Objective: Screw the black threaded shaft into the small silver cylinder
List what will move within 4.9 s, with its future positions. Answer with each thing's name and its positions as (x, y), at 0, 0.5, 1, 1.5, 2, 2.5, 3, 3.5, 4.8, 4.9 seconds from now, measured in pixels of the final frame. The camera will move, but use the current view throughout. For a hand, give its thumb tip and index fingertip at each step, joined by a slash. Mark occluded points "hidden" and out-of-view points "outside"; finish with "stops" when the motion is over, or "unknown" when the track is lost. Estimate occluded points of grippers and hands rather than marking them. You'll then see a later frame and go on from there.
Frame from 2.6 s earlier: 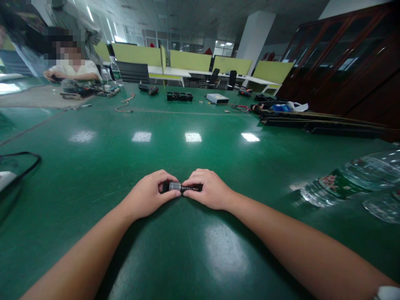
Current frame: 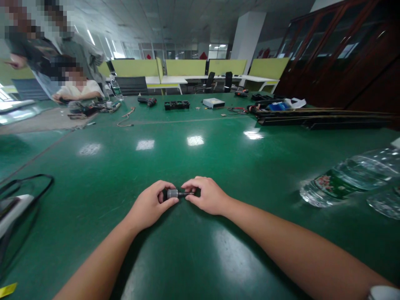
right hand: (188, 197)/(181, 190) (187, 197)/(182, 192) (184, 201)/(180, 195) (186, 201)/(184, 197) (191, 196)/(188, 194) (197, 188)/(193, 187) (188, 198)/(182, 188) (185, 200)/(183, 197) stops

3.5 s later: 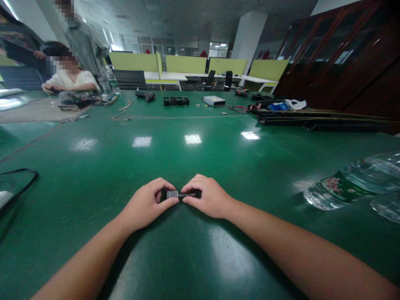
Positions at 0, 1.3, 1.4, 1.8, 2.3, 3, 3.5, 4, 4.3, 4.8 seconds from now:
right hand: (184, 200)/(182, 196) (185, 202)/(182, 197) (185, 203)/(182, 198) (186, 202)/(184, 198) (190, 197)/(188, 194) (192, 194)/(189, 191) (188, 198)/(181, 191) (187, 200)/(181, 195) stops

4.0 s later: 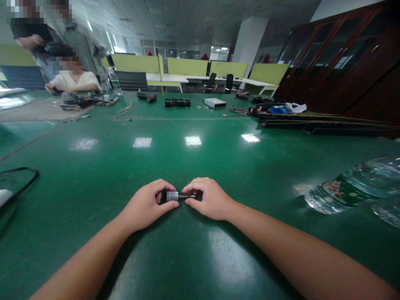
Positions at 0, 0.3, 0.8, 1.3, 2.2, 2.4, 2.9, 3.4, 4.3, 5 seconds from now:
black threaded shaft: (186, 197) (186, 197) (186, 196) (187, 197) (188, 198) (188, 198) (188, 198) (188, 196) (184, 189) (185, 192)
left hand: (178, 203)/(176, 195) (177, 203)/(175, 195) (178, 203)/(174, 195) (178, 204)/(175, 195) (179, 203)/(176, 196) (179, 204)/(176, 197) (179, 203)/(176, 196) (178, 201)/(176, 193) (175, 194)/(173, 188) (176, 197)/(175, 190)
right hand: (187, 201)/(182, 197) (187, 202)/(182, 197) (187, 202)/(182, 196) (186, 202)/(182, 196) (184, 205)/(181, 198) (186, 204)/(183, 198) (188, 202)/(184, 199) (186, 201)/(186, 197) (196, 189)/(193, 188) (190, 195)/(184, 187)

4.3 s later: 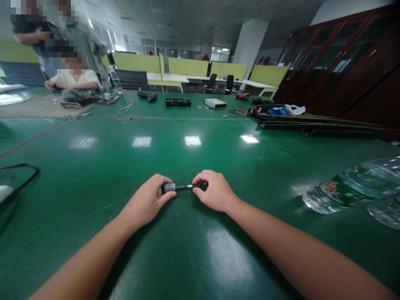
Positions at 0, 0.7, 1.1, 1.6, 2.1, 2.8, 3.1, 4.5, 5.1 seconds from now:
small silver cylinder: (169, 187) (172, 190) (172, 191) (173, 193) (174, 194) (174, 194) (175, 194) (173, 191) (171, 188)
black threaded shaft: (184, 187) (185, 191) (186, 192) (187, 193) (188, 194) (188, 195) (189, 195) (187, 193) (185, 188)
left hand: (175, 192)/(173, 187) (177, 195)/(175, 189) (176, 196)/(175, 190) (177, 198)/(176, 191) (179, 200)/(177, 193) (179, 199)/(178, 193) (179, 199)/(177, 193) (178, 196)/(177, 191) (176, 193)/(175, 187)
right hand: (196, 188)/(193, 187) (190, 194)/(184, 186) (190, 196)/(183, 189) (189, 197)/(183, 191) (188, 198)/(184, 193) (185, 200)/(182, 195) (186, 199)/(183, 195) (190, 196)/(188, 193) (196, 190)/(194, 188)

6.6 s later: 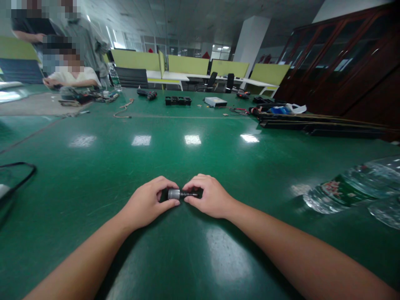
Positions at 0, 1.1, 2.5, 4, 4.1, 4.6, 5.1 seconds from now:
small silver cylinder: (174, 194) (174, 195) (175, 194) (167, 187) (167, 187) (170, 190) (171, 190)
black threaded shaft: (188, 194) (189, 196) (189, 196) (182, 187) (182, 187) (184, 189) (185, 191)
left hand: (179, 201)/(179, 192) (179, 201)/(180, 193) (179, 199)/(180, 194) (174, 191)/(172, 185) (174, 191)/(173, 185) (176, 194)/(175, 187) (177, 196)/(176, 187)
right hand: (187, 199)/(184, 194) (183, 202)/(181, 196) (185, 201)/(185, 197) (195, 189)/(192, 187) (194, 190)/(192, 187) (189, 192)/(187, 189) (189, 196)/(183, 191)

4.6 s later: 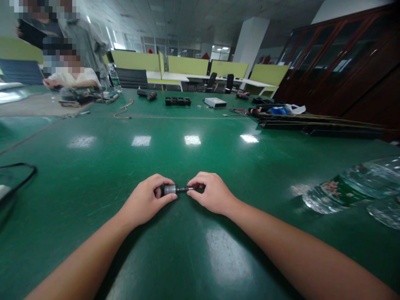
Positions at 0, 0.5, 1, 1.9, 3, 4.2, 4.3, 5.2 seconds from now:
left hand: (176, 195)/(175, 187) (177, 196)/(176, 187) (178, 205)/(175, 192) (178, 203)/(174, 193) (178, 200)/(173, 193) (176, 199)/(171, 191) (177, 200)/(171, 192) (179, 201)/(171, 192)
right hand: (189, 192)/(187, 189) (189, 196)/(183, 191) (186, 201)/(182, 196) (185, 202)/(183, 196) (191, 196)/(191, 194) (188, 196)/(181, 189) (187, 196)/(182, 189) (185, 199)/(181, 193)

